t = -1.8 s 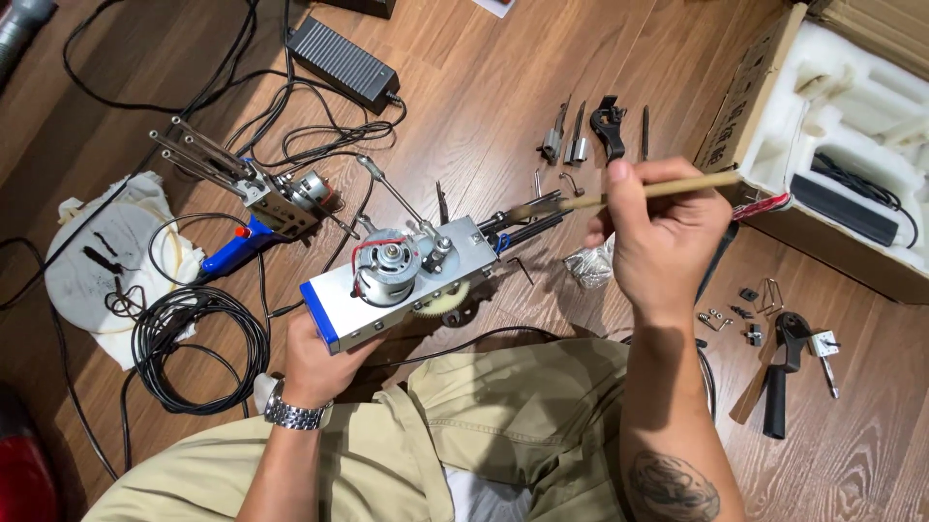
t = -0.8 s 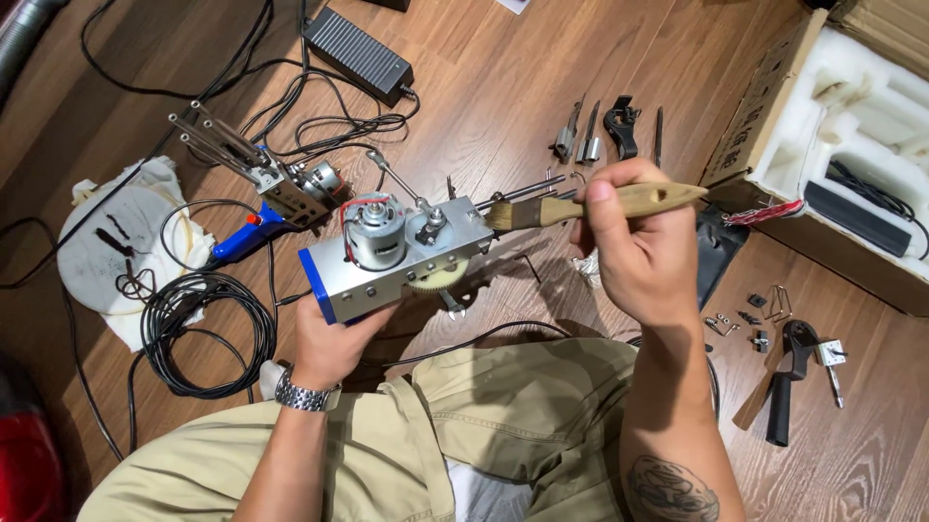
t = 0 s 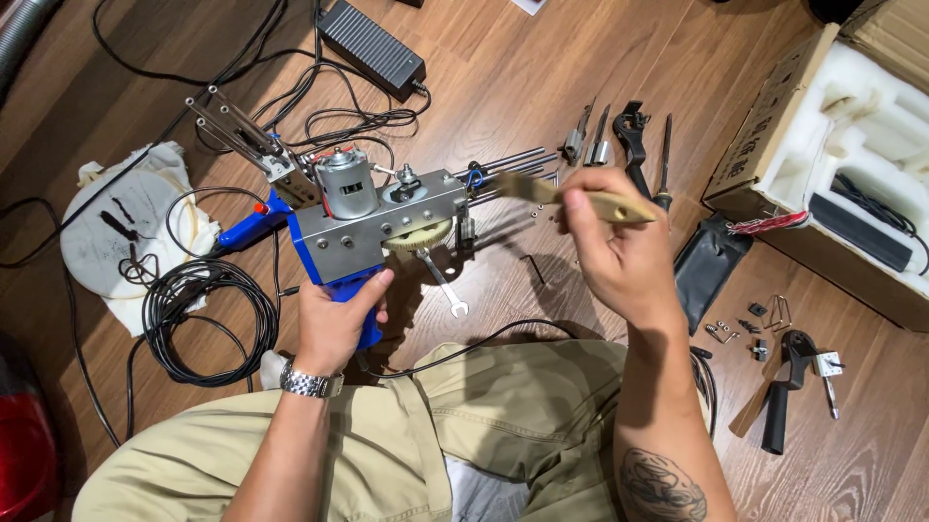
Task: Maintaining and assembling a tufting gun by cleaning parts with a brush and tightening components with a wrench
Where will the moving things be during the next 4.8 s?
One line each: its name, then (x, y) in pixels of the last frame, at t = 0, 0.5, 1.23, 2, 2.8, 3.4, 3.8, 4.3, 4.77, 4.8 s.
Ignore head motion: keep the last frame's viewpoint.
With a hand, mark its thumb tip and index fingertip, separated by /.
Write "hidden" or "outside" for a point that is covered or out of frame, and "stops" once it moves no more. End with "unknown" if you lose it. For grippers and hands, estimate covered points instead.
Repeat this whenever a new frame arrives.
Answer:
tufting gun with blue handle and cream gear: (383, 229) (381, 227) (378, 225) (399, 223) (426, 229) (426, 228) (407, 227) (398, 222) (400, 239) (405, 240)
wooden-handled brush: (573, 200) (595, 196) (592, 214) (562, 201) (605, 157) (590, 163) (668, 145) (598, 168) (656, 125) (652, 121)
left hand: (387, 269)/(379, 292) (388, 269)/(379, 290) (388, 271)/(387, 293) (373, 266)/(404, 290) (372, 269)/(411, 292) (374, 272)/(412, 295) (375, 272)/(405, 288) (382, 285)/(398, 296) (398, 315)/(392, 284) (397, 317)/(391, 286)
right hand: (574, 195)/(563, 191) (591, 180)/(582, 177) (601, 187)/(586, 195) (564, 185)/(563, 183) (629, 157)/(617, 148) (618, 155)/(605, 150) (704, 151)/(692, 140) (573, 156)/(580, 161) (668, 88)/(659, 116) (661, 86)/(651, 113)

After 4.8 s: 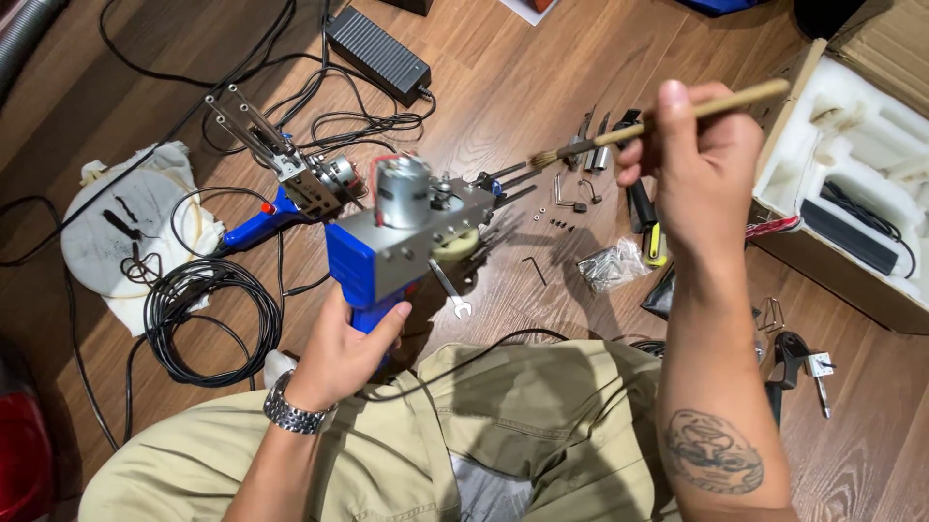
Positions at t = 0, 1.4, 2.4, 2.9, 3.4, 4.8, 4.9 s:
tufting gun with blue handle and cream gear: (409, 236) (456, 324) (620, 201) (741, 247) outside (869, 465) (861, 460)
wooden-handled brush: (656, 123) (565, 168) (654, 314) (727, 337) outside (849, 508) (841, 501)
left hand: (400, 313)/(394, 282) (378, 322)/(398, 296) (600, 315)/(570, 279) (644, 308)/(660, 289) (820, 308)/(805, 305) (731, 353)/(715, 322) (732, 358)/(737, 317)
right hand: (666, 89)/(655, 115) (560, 145)/(567, 170) (605, 320)/(599, 276) (637, 321)/(646, 298) (821, 322)/(858, 319) (816, 496)/(839, 498) (810, 488)/(836, 490)

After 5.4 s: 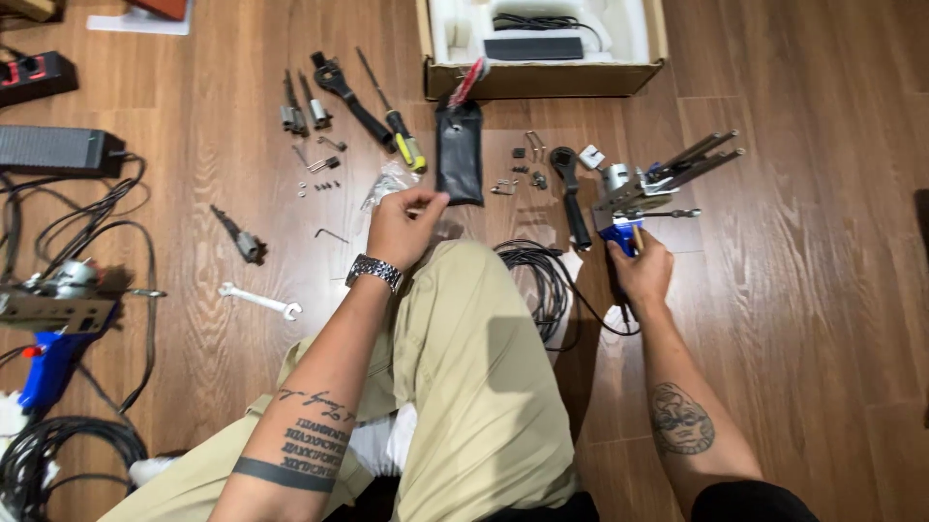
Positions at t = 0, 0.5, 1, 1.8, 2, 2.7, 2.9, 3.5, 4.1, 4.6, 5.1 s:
wooden-handled brush: (639, 241) (551, 208) (286, 204) (212, 189) (209, 190) (238, 138) (253, 137) (243, 157) (247, 163) (254, 155) (241, 180)
long metal needle assembly with slider block: (239, 236) (237, 234) (257, 235) (213, 256) (216, 250) (225, 238) (225, 231) (218, 221) (205, 228) (209, 227) (238, 246)
left hand: (440, 201)/(435, 200) (243, 239)/(222, 249) (261, 250)/(244, 256) (201, 278)/(161, 273) (209, 271)/(172, 268) (210, 256)/(172, 254) (206, 254)/(170, 249) (184, 245)/(143, 224) (140, 222)/(120, 197) (133, 219)/(118, 195) (184, 243)/(210, 229)
right hand: (610, 246)/(628, 237) (525, 198)/(528, 201) (262, 172)/(285, 207) (182, 189)/(192, 189) (182, 192)/(193, 191) (212, 129)/(218, 136) (230, 120)/(239, 134) (203, 160)/(200, 153) (211, 171)/(208, 158) (222, 163)/(221, 152) (202, 183)/(198, 178)

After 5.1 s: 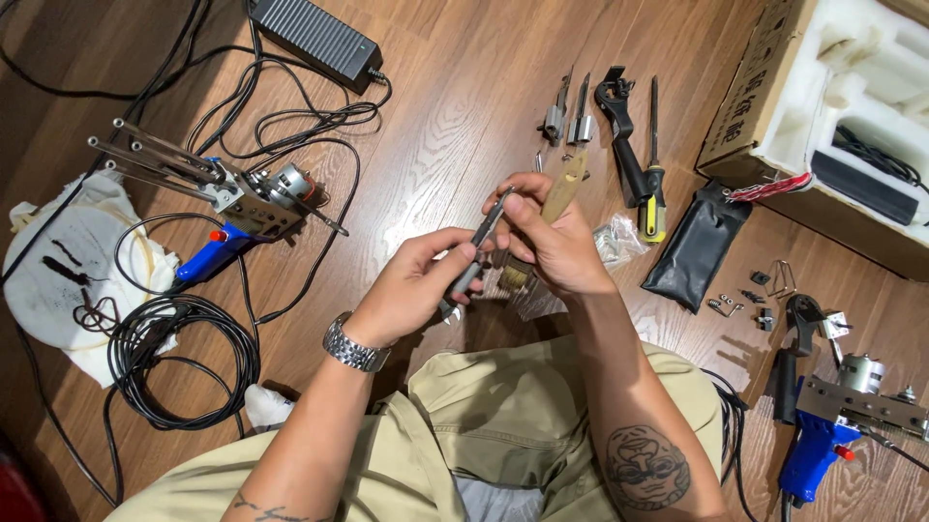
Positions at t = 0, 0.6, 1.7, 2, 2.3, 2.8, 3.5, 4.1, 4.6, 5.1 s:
wooden-handled brush: (552, 212) (557, 207) (559, 207) (562, 206) (564, 205) (562, 207) (566, 194) (581, 202) stops
long metal needle assembly with slider block: (478, 246) (487, 246) (489, 244) (490, 244) (487, 243) (476, 228) (478, 228) (459, 234) (469, 233) (474, 231)
left hand: (469, 250)/(492, 243) (477, 251)/(500, 239) (488, 264)/(502, 237) (484, 262)/(503, 238) (474, 254)/(502, 242) (477, 247)/(489, 220) (478, 246)/(492, 224) (454, 238)/(473, 225) (464, 246)/(481, 235) (470, 247)/(481, 231)
right hand: (514, 194)/(509, 185) (518, 186)/(503, 176) (528, 184)/(517, 181) (529, 184)/(518, 182) (529, 184)/(520, 181) (507, 193)/(508, 183) (528, 179)/(518, 188) (576, 166)/(547, 184) (579, 162)/(552, 178) (592, 156)/(557, 178)

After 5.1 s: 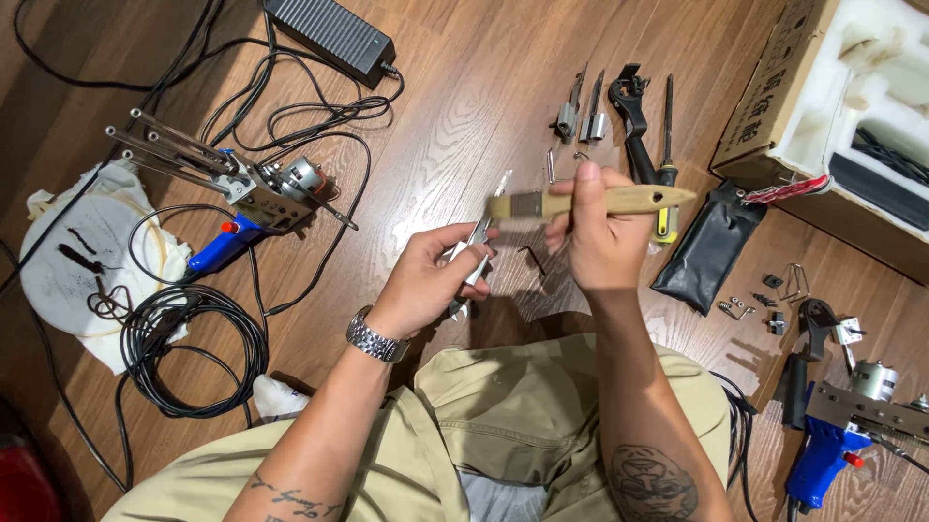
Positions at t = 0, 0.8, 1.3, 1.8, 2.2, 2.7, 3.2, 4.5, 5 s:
wooden-handled brush: (589, 202) (587, 213) (570, 218) (606, 207) (597, 208) (595, 204) (592, 205) (464, 268) (464, 268)
long metal needle assembly with slider block: (480, 232) (464, 233) (460, 236) (457, 233) (457, 235) (464, 240) (459, 241) (432, 212) (436, 213)
left hand: (476, 248)/(487, 232) (461, 249)/(467, 217) (455, 247)/(463, 219) (453, 248)/(459, 220) (459, 250)/(461, 227) (465, 252)/(475, 242) (462, 247)/(476, 242) (398, 204)/(445, 196) (402, 202)/(451, 193)
right hand: (601, 159)/(566, 180) (565, 183)/(558, 208) (550, 185)/(547, 207) (575, 171)/(569, 196) (580, 172)/(573, 196) (575, 171)/(572, 193) (588, 165)/(567, 189) (591, 144)/(607, 119) (599, 137)/(610, 121)

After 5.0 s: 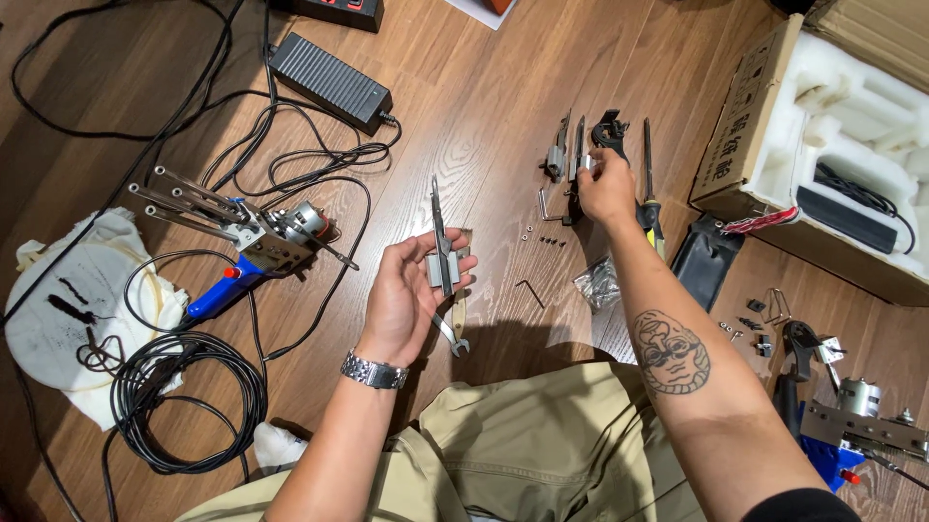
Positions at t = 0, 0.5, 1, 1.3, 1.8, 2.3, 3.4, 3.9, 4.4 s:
long metal needle assembly with slider block: (441, 249) (444, 251) (442, 251) (443, 249) (451, 253) (455, 259) (529, 129) (567, 159) (578, 186)
short metal needle with slider block: (582, 154) (584, 160) (583, 163) (586, 162) (596, 163) (604, 163) (657, 154) (748, 140) (788, 175)
metal scissor blade assembly with slider block: (556, 155) (556, 155) (556, 155) (556, 155) (556, 155) (556, 155) (553, 143) (614, 159) (623, 187)
left hand: (409, 240)/(454, 229) (412, 241)/(457, 232) (411, 241)/(456, 232) (411, 239)/(457, 231) (420, 243)/(465, 237) (432, 250)/(467, 243) (549, 163)/(528, 154) (596, 177)/(576, 168) (600, 191)/(588, 190)
right hand: (583, 171)/(593, 156) (592, 177)/(595, 162) (592, 179)/(595, 164) (586, 179)/(594, 162) (585, 182)/(596, 163) (585, 176)/(597, 159) (601, 190)/(606, 174) (646, 185)/(650, 162) (637, 216)/(661, 179)

